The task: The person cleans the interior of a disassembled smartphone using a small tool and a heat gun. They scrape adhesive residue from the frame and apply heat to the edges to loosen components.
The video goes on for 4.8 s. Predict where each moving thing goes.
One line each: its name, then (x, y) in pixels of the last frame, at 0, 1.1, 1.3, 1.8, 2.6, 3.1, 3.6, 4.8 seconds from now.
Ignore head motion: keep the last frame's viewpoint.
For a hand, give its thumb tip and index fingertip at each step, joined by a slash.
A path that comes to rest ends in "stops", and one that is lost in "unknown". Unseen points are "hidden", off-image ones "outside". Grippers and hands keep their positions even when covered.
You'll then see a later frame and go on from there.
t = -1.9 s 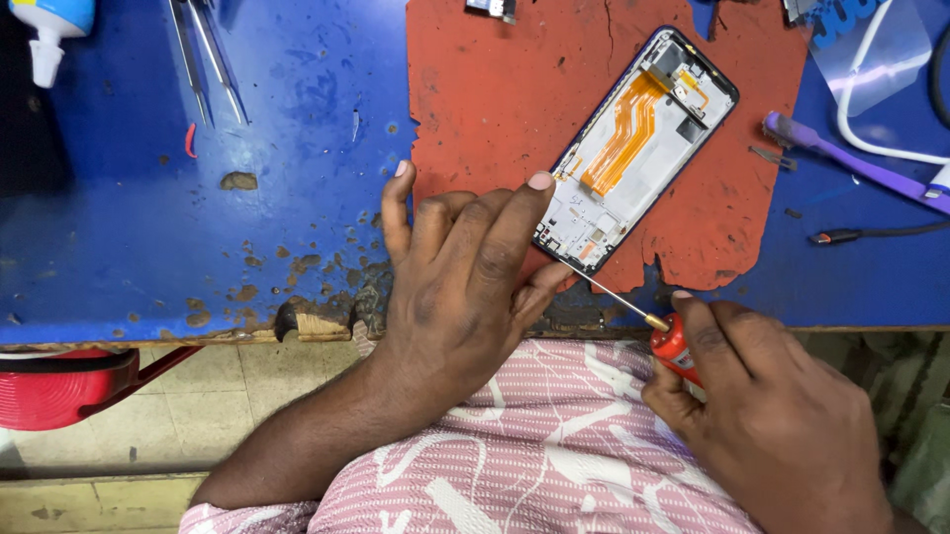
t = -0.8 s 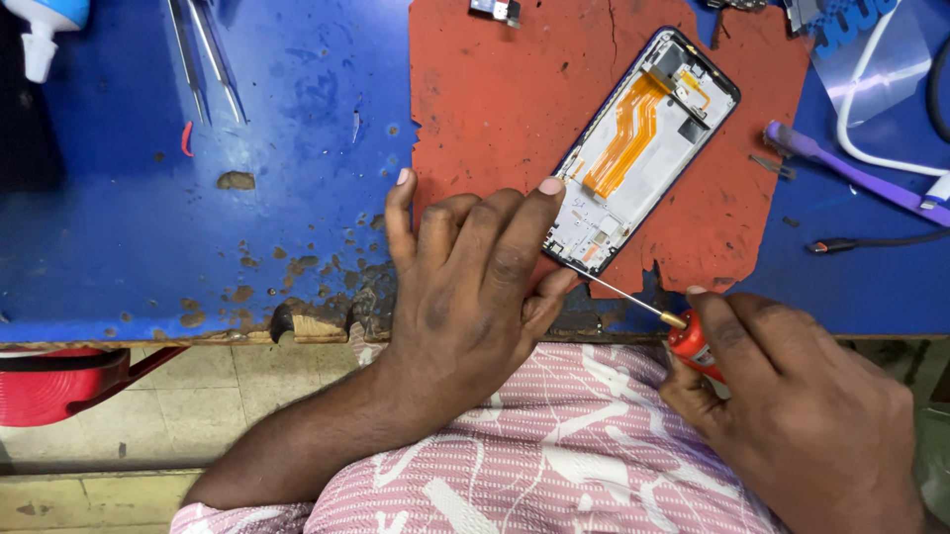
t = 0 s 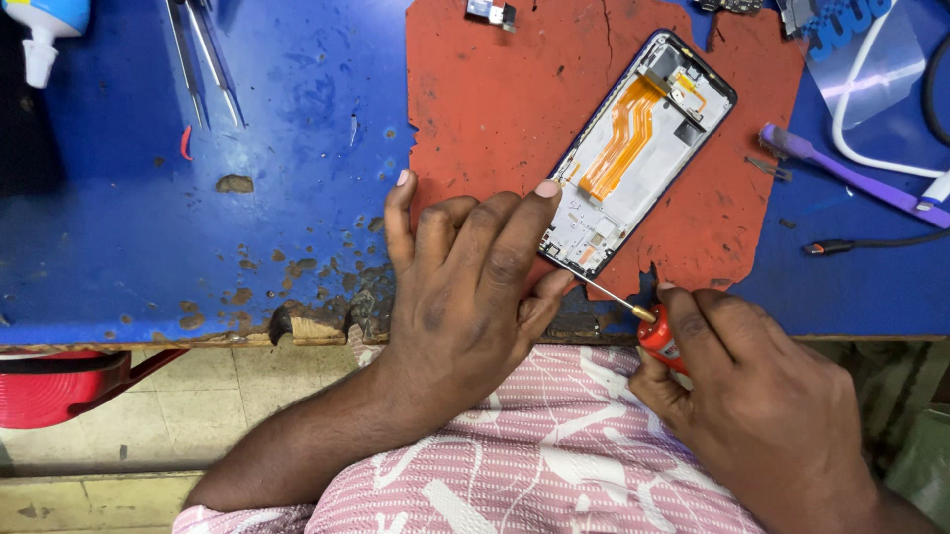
smartphone frame with orange ribbon cable: (635, 154) (635, 156) (634, 161) (681, 181) (553, 198) (542, 201) stops
red electric tool with thin metal tip: (681, 352) (707, 329) (750, 311) (847, 301) (811, 287) (792, 292) (789, 293) (773, 295)
left hand: (566, 279)/(543, 191) (567, 282)/(539, 190) (562, 285)/(537, 195) (604, 241)/(727, 204) (564, 265)/(583, 128) (510, 259)/(514, 123) stops
right hand: (641, 365)/(675, 294) (664, 345)/(701, 277) (704, 310)/(740, 259) (812, 294)/(841, 244) (775, 301)/(815, 242) (776, 298)/(802, 257) (775, 291)/(806, 260) (754, 306)/(778, 255)

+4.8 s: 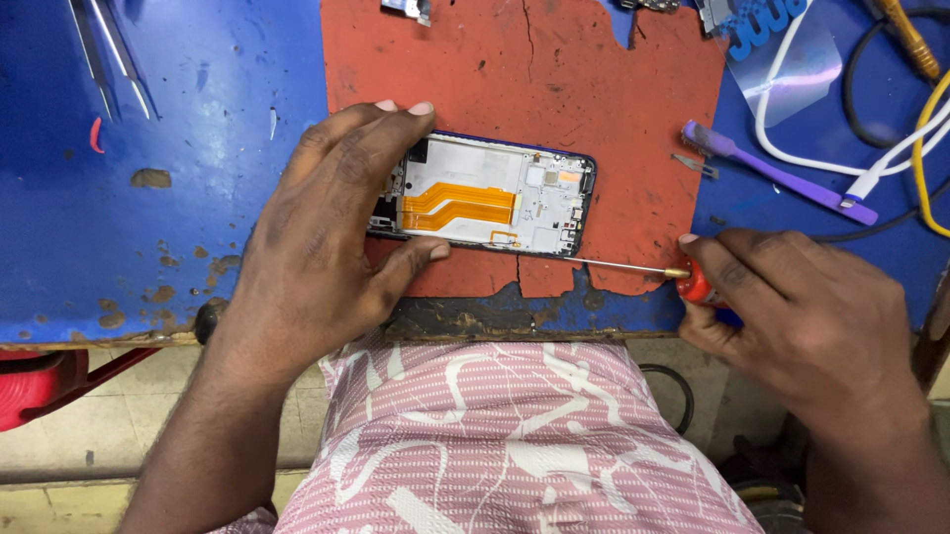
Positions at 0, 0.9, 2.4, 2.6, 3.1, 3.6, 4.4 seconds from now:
red electric tool with thin metal tip: (704, 286) (682, 288) (610, 287) (615, 287) stops
right hand: (689, 298)/(703, 247) (670, 308)/(685, 248) (606, 298)/(614, 244) (622, 288)/(626, 246) (619, 288)/(627, 249) (627, 292)/(626, 247) (620, 296)/(625, 247)

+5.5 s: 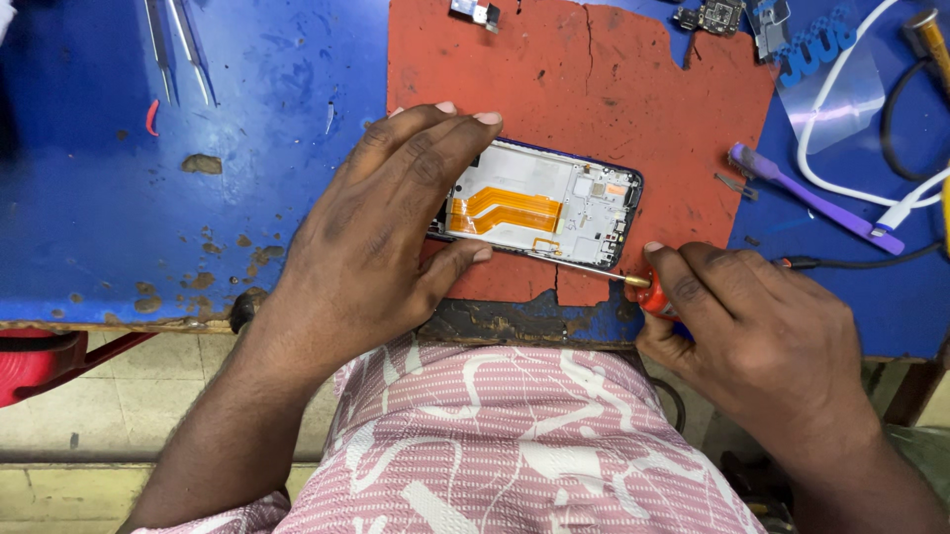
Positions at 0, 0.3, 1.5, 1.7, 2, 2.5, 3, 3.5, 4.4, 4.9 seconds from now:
red electric tool with thin metal tip: (655, 298) (646, 297) (648, 299) (676, 304) (671, 302) (641, 299) (702, 309) (716, 308) (743, 299) (745, 297)
left hand: (486, 259)/(487, 125) (487, 257)/(487, 125) (426, 246)/(487, 124) stops
right hand: (653, 307)/(668, 259) (645, 307)/(655, 256) (648, 319)/(658, 253) (666, 329)/(684, 261) (669, 328)/(684, 261) (643, 315)/(650, 247) (697, 331)/(710, 266) (705, 327)/(723, 265) (733, 311)/(744, 254) (735, 313)/(741, 251)

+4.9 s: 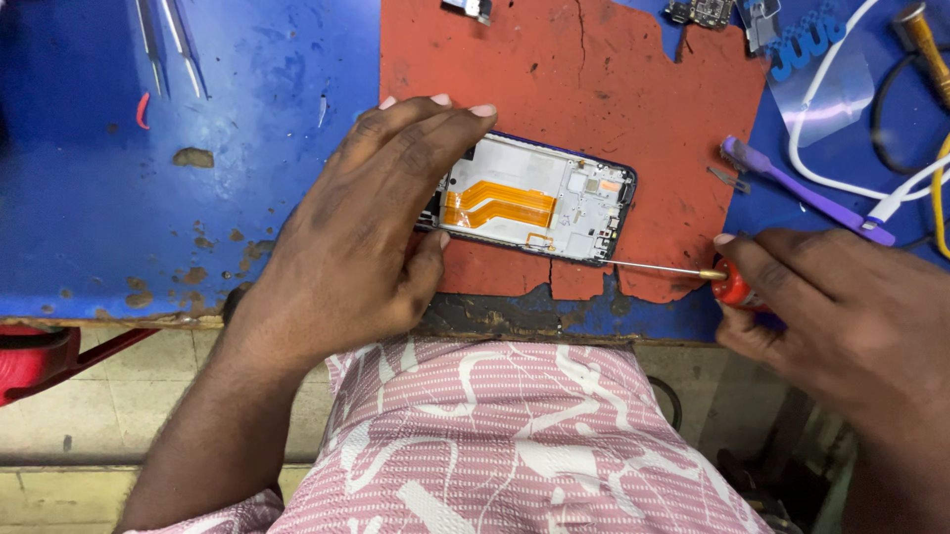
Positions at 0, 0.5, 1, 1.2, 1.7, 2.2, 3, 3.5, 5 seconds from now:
smartphone frame with orange ribbon cable: (509, 191) (515, 191) (508, 196) (506, 196) (506, 196) (515, 190) (526, 185) stops
red electric tool with thin metal tip: (736, 289) (718, 274) (709, 269) (713, 273) (736, 280) (748, 310) (746, 308) (739, 304) (854, 224)
left hand: (424, 238)/(481, 116) (429, 194)/(542, 94) (423, 204)/(526, 102) (420, 202)/(525, 104) (422, 194)/(520, 101) (424, 231)/(494, 108) (440, 235)/(502, 99) (442, 236)/(501, 102) (452, 232)/(510, 89)
right hand: (727, 306)/(732, 243) (733, 273)/(705, 225) (727, 255)/(699, 224) (735, 259)/(705, 227) (747, 284)/(721, 229) (747, 332)/(760, 269) (773, 316)/(764, 260) (740, 325)/(753, 260) (788, 222)/(889, 139)

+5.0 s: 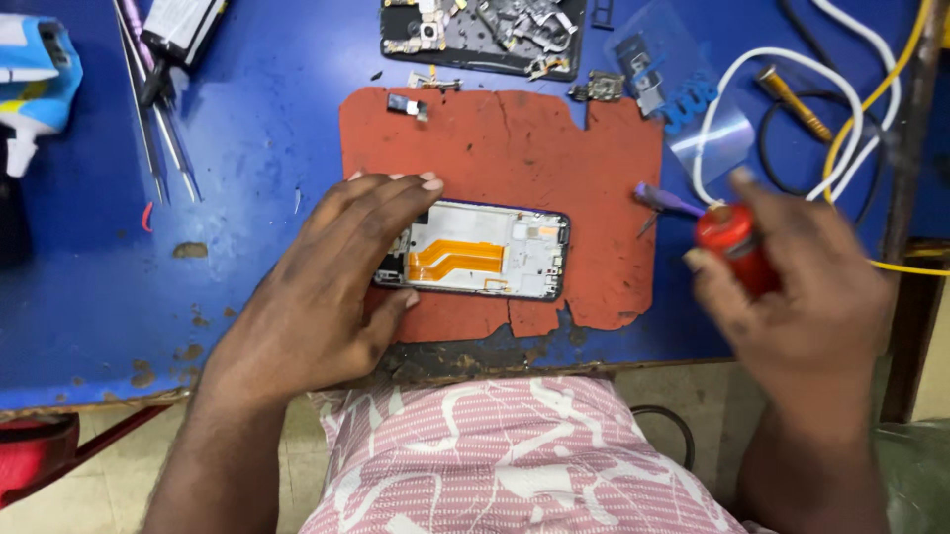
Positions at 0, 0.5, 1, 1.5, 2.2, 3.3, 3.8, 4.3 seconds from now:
smartphone frame with orange ribbon cable: (465, 246) (471, 242) (461, 245) (457, 256) (489, 245) (537, 208) stops
red electric tool with thin metal tip: (741, 252) (815, 183) (825, 200) stops
small metal scraper blade: (649, 225) (649, 225) (649, 222) (621, 217) (580, 214) (559, 199) stops
left hand: (407, 296)/(431, 181) (421, 305)/(407, 193) (431, 316)/(381, 217) (442, 341)/(379, 258) (486, 360)/(438, 177) (569, 303)/(528, 126) stops
right hand: (693, 256)/(746, 183) (775, 195)/(834, 169) (663, 204)/(664, 196) (644, 224)/(641, 208) (596, 224)/(598, 207) (584, 203)/(591, 184) stops

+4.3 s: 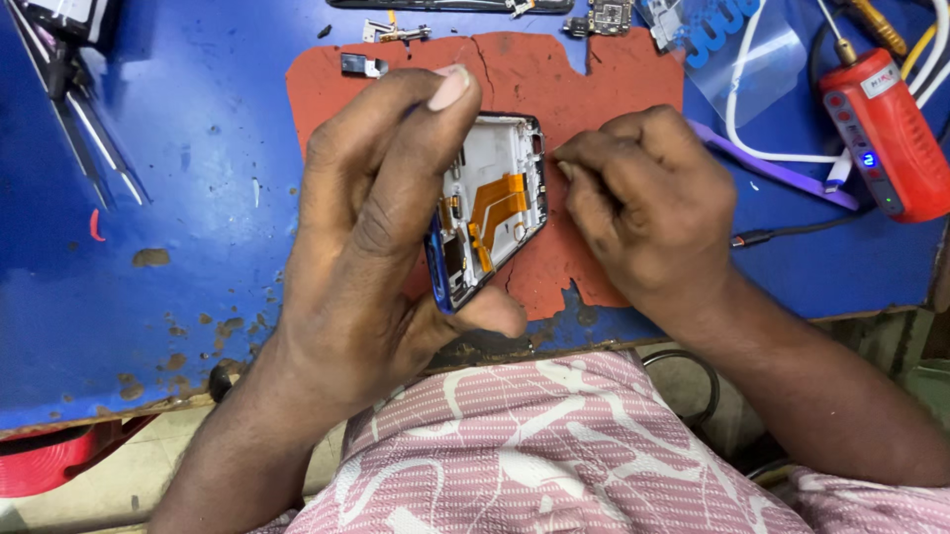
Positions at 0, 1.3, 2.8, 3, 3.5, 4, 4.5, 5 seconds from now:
smartphone frame with orange ribbon cable: (487, 206) (484, 210) (485, 214) (487, 208) (477, 211) (478, 216) (458, 248) (464, 286)
small metal scraper blade: (549, 156) (548, 164) (547, 180) (548, 160) (543, 180) (542, 203) (542, 223) (540, 218)
left hand: (529, 325)/(451, 106) (528, 328)/(457, 109) (530, 330)/(457, 109) (529, 331)/(457, 112) (525, 326)/(454, 109) (520, 328)/(450, 136) (488, 356)/(409, 225) (490, 381)/(420, 343)
right hand: (573, 167)/(575, 154) (573, 174)/(576, 157) (569, 187)/(568, 167) (575, 171)/(577, 157) (565, 189)/(565, 170) (564, 212)/(564, 194) (563, 233)/(564, 211) (559, 235)/(560, 219)

